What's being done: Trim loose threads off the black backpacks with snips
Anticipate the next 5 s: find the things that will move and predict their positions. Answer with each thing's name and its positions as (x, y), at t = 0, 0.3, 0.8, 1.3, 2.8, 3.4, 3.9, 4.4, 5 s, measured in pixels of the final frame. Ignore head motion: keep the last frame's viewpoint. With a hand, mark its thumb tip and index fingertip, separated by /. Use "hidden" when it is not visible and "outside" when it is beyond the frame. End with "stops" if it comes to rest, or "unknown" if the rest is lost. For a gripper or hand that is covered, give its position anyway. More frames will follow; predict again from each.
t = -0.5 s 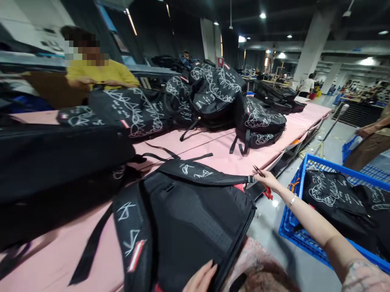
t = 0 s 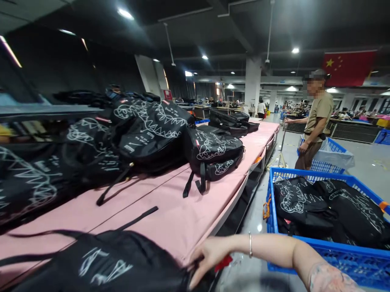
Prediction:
black backpack with white print: (104, 268) outside outside outside outside outside outside outside outside
thread snips with red ribbon: (196, 263) outside outside outside outside outside outside outside outside

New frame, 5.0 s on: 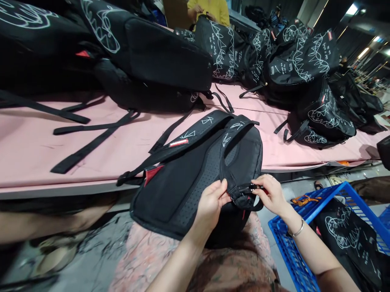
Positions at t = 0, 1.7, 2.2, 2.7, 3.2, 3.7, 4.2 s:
black backpack with white print: (201, 178) (203, 189) (161, 217) (198, 203) (201, 184) (205, 177) (208, 176)
thread snips with red ribbon: (255, 187) hidden hidden (264, 208) (199, 215) (209, 208) (241, 199)
left hand: (231, 181)/(228, 188) (240, 210)/(240, 204) (86, 265)/(134, 206) (98, 233)/(128, 214) (177, 224)/(183, 242) (195, 219)/(196, 234) (223, 225)/(235, 231)

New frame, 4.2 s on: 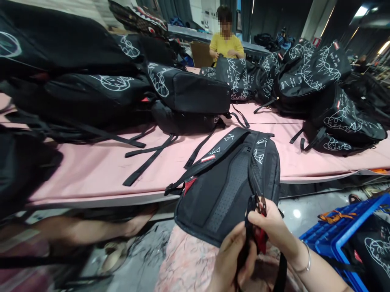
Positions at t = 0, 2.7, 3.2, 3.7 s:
black backpack with white print: (232, 185) (259, 147) (249, 146) (253, 147)
thread snips with red ribbon: (260, 206) (281, 161) (257, 177) (266, 173)
right hand: (245, 214)/(252, 216) (272, 151)/(271, 138) (247, 170)/(252, 148) (274, 178)/(256, 184)

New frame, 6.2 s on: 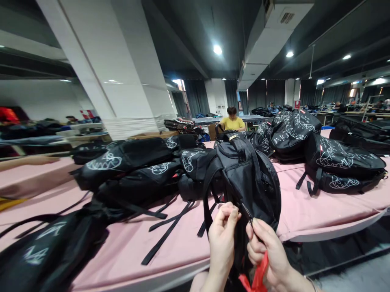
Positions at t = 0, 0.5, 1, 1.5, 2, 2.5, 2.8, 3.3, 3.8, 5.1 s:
black backpack with white print: (247, 199) (250, 202) (251, 201) (249, 202) (248, 205) (248, 207) (245, 208) (235, 194) (237, 194) (233, 194)
thread snips with red ribbon: (250, 217) (259, 181) (250, 180) (248, 177) (239, 178) (234, 173) (237, 181) (273, 170) (279, 169) (238, 176)
left hand: (231, 212)/(235, 222) (235, 165)/(233, 168) (233, 162)/(232, 168) (211, 157)/(220, 166) (222, 166)/(220, 174) (222, 167)/(220, 176) (195, 165)/(204, 170) (231, 204)/(234, 201) (219, 179)/(216, 173) (221, 167)/(223, 172)
right hand: (257, 221)/(252, 237) (253, 180)/(255, 179) (247, 181)/(247, 180) (248, 180)/(247, 180) (241, 181)/(242, 182) (237, 175)/(238, 175) (241, 186)/(241, 181) (269, 173)/(268, 167) (272, 165)/(268, 165) (242, 180)/(241, 179)

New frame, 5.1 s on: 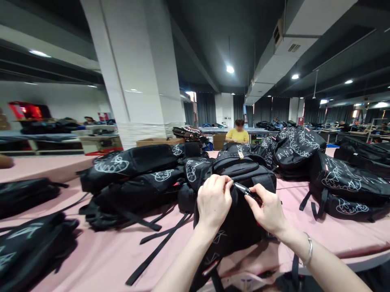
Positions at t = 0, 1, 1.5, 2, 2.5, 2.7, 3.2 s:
black backpack with white print: (239, 211) (234, 211) (244, 211) (250, 217) (251, 221) (251, 219) (254, 217)
thread snips with red ribbon: (246, 191) (248, 193) (273, 177) (273, 177) (273, 180) (275, 182) (269, 181)
left hand: (229, 181)/(230, 186) (205, 185)/(211, 189) (233, 220)/(231, 199) (244, 201)/(249, 200) (245, 193)/(245, 194) (237, 190)/(237, 184) (247, 182)/(248, 183)
right hand: (249, 196)/(248, 195) (250, 197)/(250, 197) (276, 169)/(272, 171) (271, 178)/(272, 173) (273, 182)/(273, 176) (273, 184)/(273, 176) (272, 186)/(272, 178)

